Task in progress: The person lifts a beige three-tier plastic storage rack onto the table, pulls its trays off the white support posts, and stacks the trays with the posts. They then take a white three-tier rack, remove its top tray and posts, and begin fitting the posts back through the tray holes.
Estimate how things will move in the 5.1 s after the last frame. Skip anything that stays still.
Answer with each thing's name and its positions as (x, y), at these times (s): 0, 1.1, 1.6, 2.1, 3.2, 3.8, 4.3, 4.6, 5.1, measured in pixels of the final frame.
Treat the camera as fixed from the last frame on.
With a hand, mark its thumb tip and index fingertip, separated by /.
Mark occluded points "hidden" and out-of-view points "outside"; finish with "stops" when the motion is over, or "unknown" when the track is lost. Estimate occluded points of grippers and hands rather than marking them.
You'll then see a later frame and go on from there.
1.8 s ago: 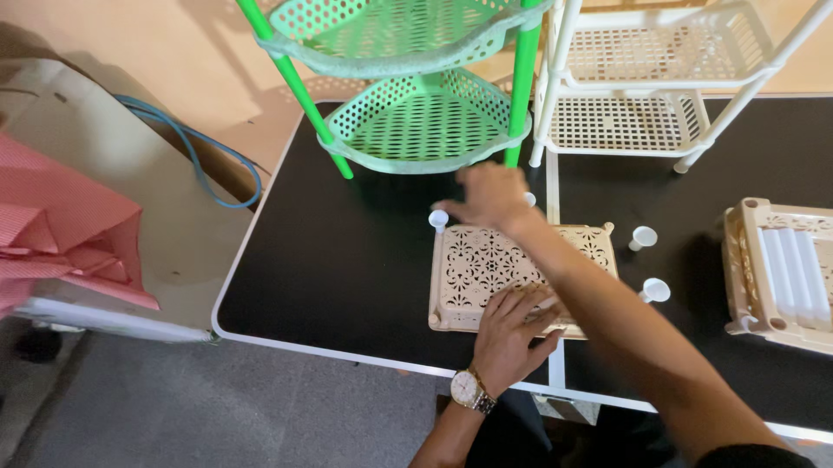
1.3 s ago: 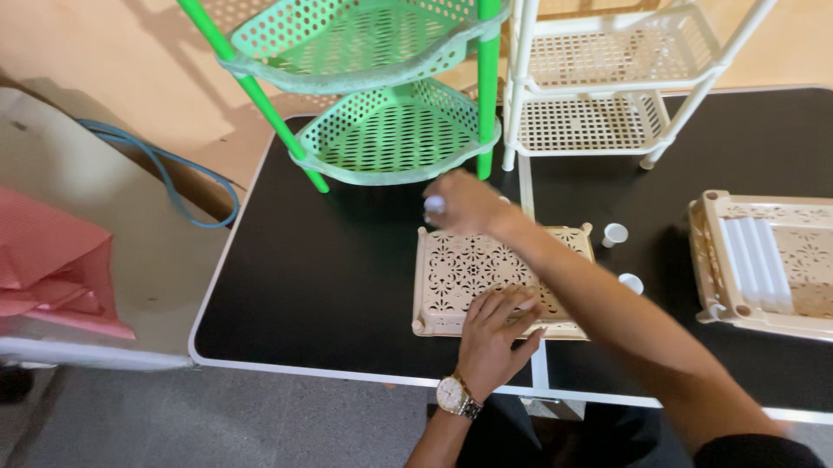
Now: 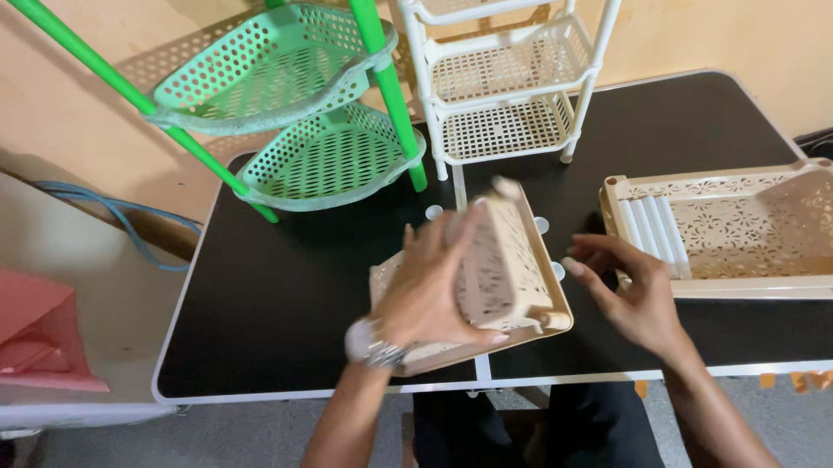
beige floral-pattern tray: (475, 279) (434, 304) (438, 302) (437, 303) (439, 304) (444, 305) (453, 304) stops
small white plastic foot: (478, 211) (478, 211) (478, 211) (478, 211) (478, 211) (478, 211) (495, 236) (500, 304) (825, 213)
small white plastic foot: (540, 225) (540, 225) (540, 225) (540, 225) (521, 240) (504, 306) stops
small white plastic foot: (557, 270) (557, 270) (557, 270) (534, 266) (464, 315) stops
left hand: (494, 348)/(472, 211) (406, 353)/(415, 352) (410, 351)/(404, 341) (410, 352)/(379, 339) (341, 364)/(323, 352) (362, 353)/(351, 337) (375, 355)/(363, 340) stops
right hand: (569, 268)/(575, 238) (513, 310)/(517, 310) (526, 293)/(546, 299) (534, 269)/(542, 257) (523, 255)/(530, 236) (482, 250)/(487, 230) (491, 251)/(495, 234) (501, 310)/(497, 297) (420, 229)/(422, 213)

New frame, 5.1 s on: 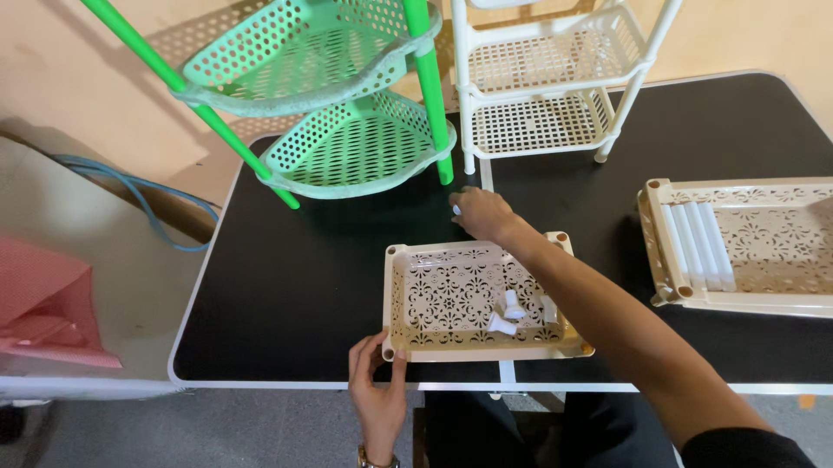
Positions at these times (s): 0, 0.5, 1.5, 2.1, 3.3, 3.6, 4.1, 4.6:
beige floral-pattern tray: (482, 300) (486, 299) (598, 258) (821, 232) (815, 238) (811, 240) (818, 242) (821, 229)
stack of beige trays with white posts: (745, 246) (745, 246) (745, 246) (745, 246) (745, 246) (745, 246) (735, 314) (755, 297)
small white plastic foot: (457, 209) (527, 277) (776, 66) stops
left hand: (400, 351)/(388, 333) (406, 350)/(388, 330) (463, 300)/(460, 295) (703, 255)/(686, 260) (687, 261)/(670, 262) (662, 261)/(633, 244) (683, 275)/(666, 249) (692, 259)/(671, 234)
right hand: (448, 221)/(450, 204) (514, 298)/(528, 272) (759, 229)/(745, 222) outside outside outside outside outside

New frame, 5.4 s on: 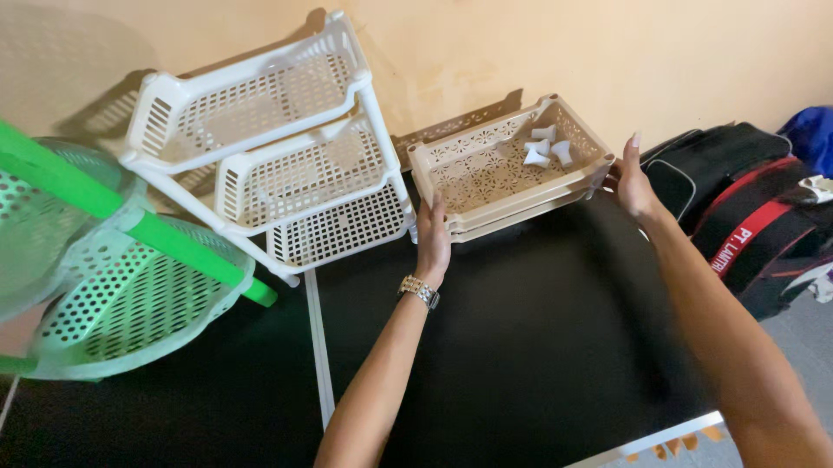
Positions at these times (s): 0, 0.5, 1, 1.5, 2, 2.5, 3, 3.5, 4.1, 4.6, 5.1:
stack of beige trays with white posts: (523, 212) (514, 199) (502, 222) stops
white tiered plastic rack: (306, 175) (306, 175) (306, 175) (315, 172) (332, 232) (339, 301) (340, 305) (331, 303) (330, 294) (334, 312) (318, 333)
white lattice tray: (247, 101) (247, 101) (247, 101) (260, 100) (272, 164) (262, 245) (262, 255) (245, 254) (233, 236) (252, 266) (218, 295)
white support post: (377, 130) (377, 130) (377, 130) (386, 123) (420, 181) (436, 256) (439, 263) (429, 276) (432, 237) (436, 266) (427, 280)
left hand: (438, 194)/(443, 185) (435, 200)/(422, 200) (248, 237)/(200, 223) (247, 228)/(216, 202) (257, 311)/(221, 279) (244, 401)/(209, 365) (243, 411)/(212, 372) (221, 390)/(190, 353) (219, 401)/(182, 362) (238, 419)/(202, 383) (130, 391)/(109, 356)
right hand: (638, 140)/(586, 156) (632, 134)/(586, 146) (480, 154)/(490, 131) (384, 170)/(385, 154) (420, 224)/(422, 209) (435, 307)/(432, 281) (434, 318)/(430, 292) (423, 339)/(419, 311) (426, 309)/(426, 283) (430, 325)/(422, 302) (417, 272)/(411, 245)

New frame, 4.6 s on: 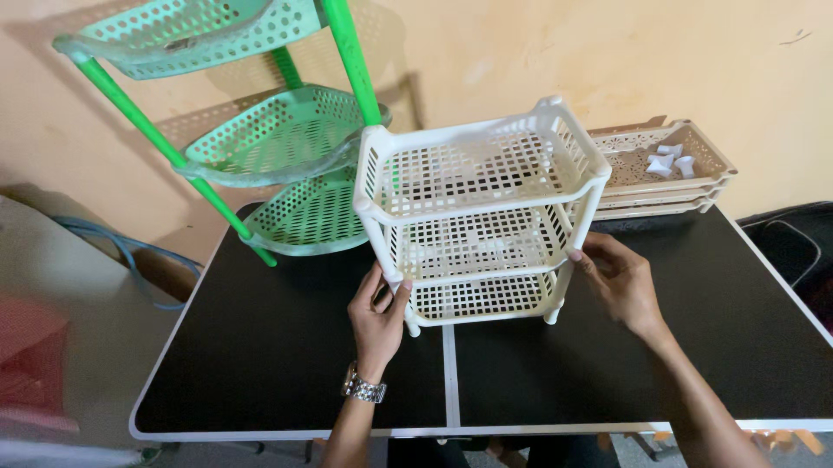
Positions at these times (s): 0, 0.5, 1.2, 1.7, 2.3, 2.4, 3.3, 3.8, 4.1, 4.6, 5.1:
left hand: (409, 286)/(387, 255) (378, 227)/(365, 203) (376, 219)/(365, 202) (374, 219)/(363, 204) (374, 215)/(361, 196) (373, 216)/(362, 197) (368, 209)/(364, 202) (336, 179)/(339, 166) (350, 146)/(373, 137) (371, 133)/(383, 126) (375, 133)/(387, 125)
right hand: (575, 259)/(570, 242) (602, 197)/(600, 178) (592, 189)/(592, 165) (593, 183)/(599, 157) (593, 185)/(598, 160) (592, 184)/(597, 159) (607, 199)/(594, 173) (569, 133)/(561, 109) (553, 120)/(544, 105) stops

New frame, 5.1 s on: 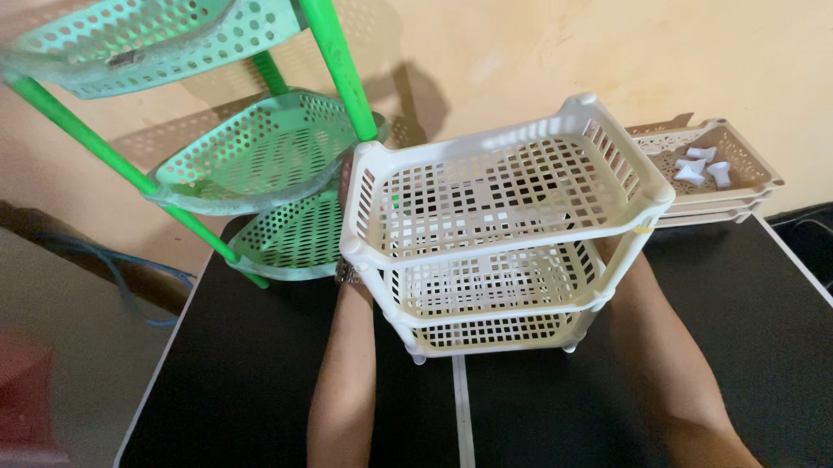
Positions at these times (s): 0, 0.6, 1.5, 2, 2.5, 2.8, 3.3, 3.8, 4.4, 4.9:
white tiered plastic rack: (495, 278) (490, 280) (487, 269) (492, 273) (490, 338) stops
white lattice tray: (501, 189) (503, 192) (501, 188) (503, 188) (505, 199) (505, 199) (502, 204) (498, 201) (490, 204) (517, 450)
left hand: (362, 162)/(376, 152) (376, 171)/(388, 160) (382, 187)/(394, 173) (376, 173)/(389, 158) (316, 222)/(308, 212) (323, 246)/(315, 238) (325, 255)/(321, 244) (316, 228)/(339, 209) (278, 203)/(334, 214) outside/(343, 438)
right hand: (584, 151)/(560, 130) (588, 147)/(557, 126) (596, 142)/(557, 122) (608, 138)/(563, 118) (722, 134)/(658, 120) (733, 140)/(657, 148) (725, 144)/(636, 155) (639, 161)/(607, 145) (662, 144)/(613, 127) (704, 423)/(670, 367)

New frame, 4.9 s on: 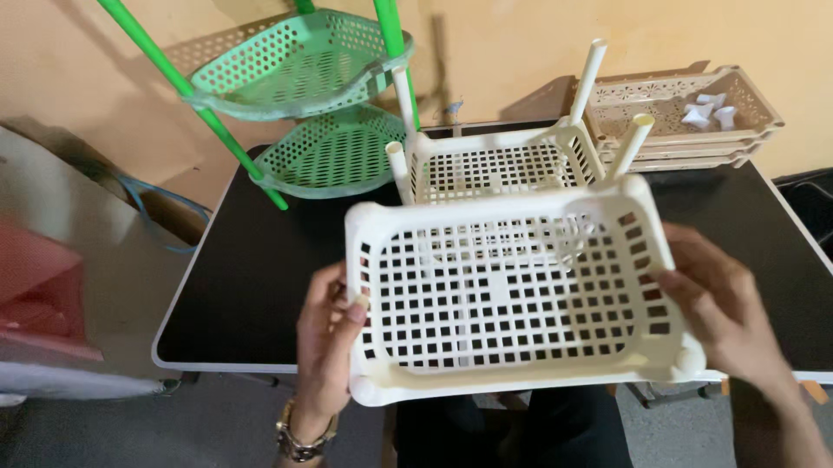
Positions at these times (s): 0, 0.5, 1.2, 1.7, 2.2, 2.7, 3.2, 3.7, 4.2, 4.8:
white tiered plastic rack: (505, 175) (505, 175) (505, 175) (510, 171) (499, 185) (413, 214) (407, 221) (408, 223) stops
white lattice tray: (514, 292) (484, 318) (484, 311) (487, 315) (647, 332) (623, 251) (613, 246) (623, 244) stops
white support post: (629, 148) (629, 148) (629, 148) (629, 148) (629, 148) (629, 148) (629, 148) (629, 148) (513, 185) (511, 190)
left hand: (362, 307)/(367, 275) (406, 319)/(404, 297) (419, 268)/(400, 236) (432, 252)/(428, 234) (423, 259)/(422, 245) (361, 304)/(357, 285) (355, 309)/(351, 290) (470, 288)/(451, 265) (501, 239)/(497, 226) (502, 240)/(494, 228)
right hand: (673, 282)/(650, 246) (564, 311)/(556, 289) (576, 234)/(595, 205) (550, 310)/(568, 310) (704, 279)/(704, 280) (688, 237)/(693, 238) (658, 223)/(701, 194) (544, 168)/(525, 143) (496, 153)/(505, 174) (493, 157)/(492, 174)

